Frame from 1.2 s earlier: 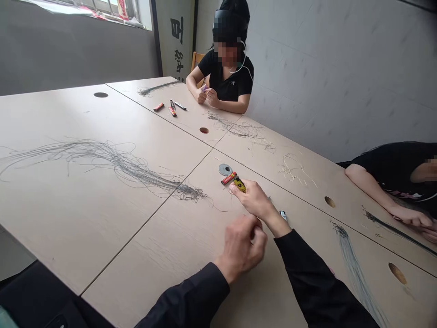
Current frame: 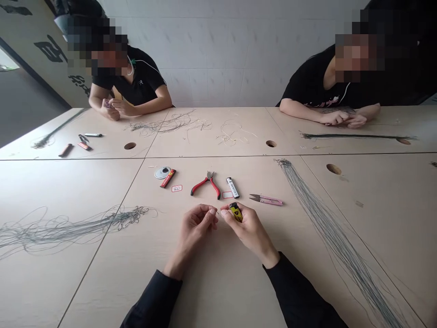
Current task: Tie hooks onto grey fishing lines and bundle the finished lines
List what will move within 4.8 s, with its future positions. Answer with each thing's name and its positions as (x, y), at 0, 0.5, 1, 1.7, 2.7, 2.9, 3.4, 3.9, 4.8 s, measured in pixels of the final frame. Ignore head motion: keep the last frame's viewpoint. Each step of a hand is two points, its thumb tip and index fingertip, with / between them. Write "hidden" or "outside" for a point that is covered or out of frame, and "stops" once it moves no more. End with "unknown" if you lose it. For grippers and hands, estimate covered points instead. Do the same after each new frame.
yellow lighter: (236, 212) (242, 209) (235, 216) (233, 215) (233, 217) (232, 218) (232, 217) (224, 220) (231, 214)
grey fishing line with hook: (218, 211) (201, 208) (178, 211) (178, 210) (178, 212) (178, 212) (179, 210) (180, 210) (177, 207)
left hand: (218, 209)/(217, 213) (187, 207)/(191, 204) (216, 211)/(216, 217) (217, 212)/(217, 221) (219, 214)/(219, 218) (220, 214)/(219, 218) (220, 213)/(217, 218) (218, 214)/(218, 219) (204, 204)/(205, 208)
right hand: (224, 211)/(223, 215) (227, 208)/(229, 215) (220, 214)/(223, 224) (221, 216)/(225, 224) (219, 217)/(220, 226) (219, 218)/(220, 225) (219, 217)/(221, 222) (224, 209)/(232, 233) (233, 200)/(236, 224)

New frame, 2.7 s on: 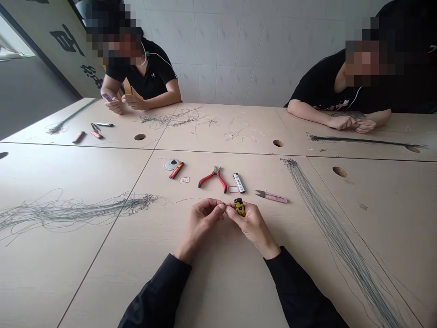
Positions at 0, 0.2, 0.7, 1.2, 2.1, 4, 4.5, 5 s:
yellow lighter: (240, 208) (239, 208) (238, 208) (230, 210) (238, 205) (360, 285) (409, 306) outside
grey fishing line with hook: (188, 199) (188, 199) (188, 197) (190, 197) (186, 194) (300, 244) (337, 216) (353, 228)
left hand: (226, 204)/(225, 208) (227, 204)/(225, 208) (227, 203)/(223, 208) (226, 204)/(224, 209) (212, 194)/(212, 197) (206, 145)/(195, 153) (284, 158)/(284, 160) (283, 158)/(284, 160)
right hand: (226, 207)/(226, 216) (226, 208)/(226, 215) (226, 207)/(227, 213) (231, 199)/(237, 223) (241, 192)/(242, 215) (329, 263)/(317, 284) unknown

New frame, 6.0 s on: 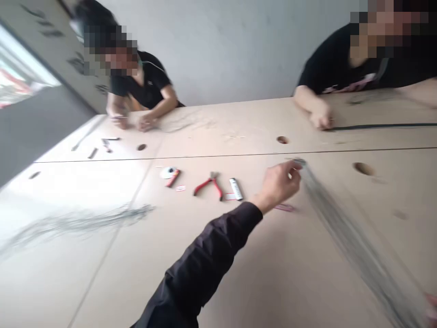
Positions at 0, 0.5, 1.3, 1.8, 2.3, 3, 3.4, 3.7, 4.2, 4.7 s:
yellow lighter: (305, 308) (186, 286) (157, 214) (153, 206) (141, 207) (143, 207) (150, 206) (151, 205) (153, 207) (146, 208)
left hand: (287, 174)/(295, 170) (117, 209)/(123, 202) (128, 216)/(129, 220) (116, 216)/(118, 219) (113, 217)/(116, 220) (112, 223)/(115, 225) (115, 223)/(121, 224) (118, 220)/(125, 219) (110, 216)/(118, 211) (133, 219)/(135, 220)

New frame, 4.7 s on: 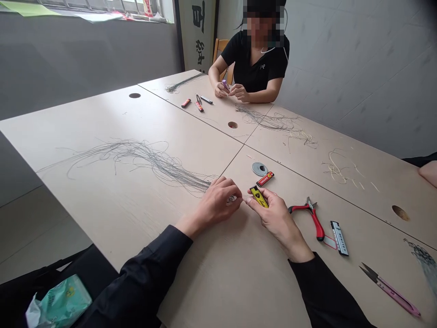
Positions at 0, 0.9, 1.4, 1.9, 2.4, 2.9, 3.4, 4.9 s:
yellow lighter: (259, 197) (255, 197) (276, 196) (288, 207) (303, 223) (324, 244) (332, 207) (291, 186)
white and black lighter: (339, 239) (339, 239) (339, 239) (339, 239) (339, 239) (339, 239) hidden (346, 232)
grey fishing line with hook: hidden (244, 199) (254, 196) (264, 211) (278, 231) (299, 260) (313, 260) hidden
left hand: (242, 198)/(241, 200) (236, 197)/(244, 196) (220, 182)/(230, 182) (221, 182)/(230, 182) (241, 193)/(250, 191) (291, 240)/(293, 242) (289, 231)/(284, 236) (330, 245)/(320, 252)
right hand: (247, 196)/(247, 193) (250, 198)/(249, 191) (272, 197)/(270, 188) unknown

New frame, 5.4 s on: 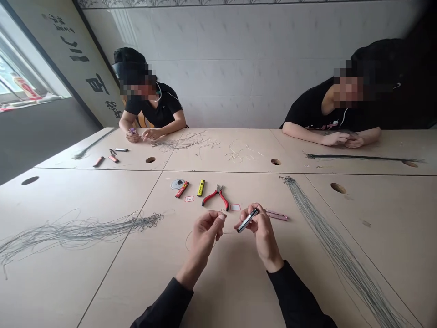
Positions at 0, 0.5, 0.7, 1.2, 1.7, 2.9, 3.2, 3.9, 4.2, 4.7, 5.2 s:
white and black lighter: (247, 220) (245, 221) (245, 220) (246, 221) (244, 224) (246, 222) (246, 223) (244, 228) (240, 219) (243, 222) (239, 231)
left hand: (225, 214)/(224, 221) (232, 219)/(232, 224) (233, 221)/(234, 226) (232, 221)/(233, 224) (228, 215)/(228, 222) stops
right hand: (252, 214)/(249, 216) (233, 216)/(231, 219) (233, 217)/(232, 222) (234, 219)/(232, 223) (231, 221)/(232, 229) (233, 219)/(234, 228) (233, 219)/(234, 228) (241, 214)/(236, 222) (232, 219)/(231, 225) (230, 221)/(233, 231) (237, 213)/(237, 238)

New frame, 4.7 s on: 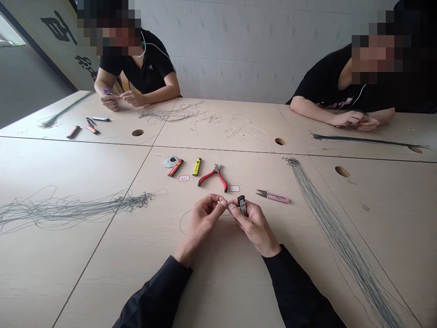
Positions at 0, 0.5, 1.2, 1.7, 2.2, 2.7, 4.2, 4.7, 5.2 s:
white and black lighter: (242, 206) (238, 214) (244, 206) (244, 206) (243, 206) (244, 205) hidden hidden hidden
right hand: (229, 205)/(231, 215) (237, 196)/(235, 221) (231, 204)/(235, 216) stops

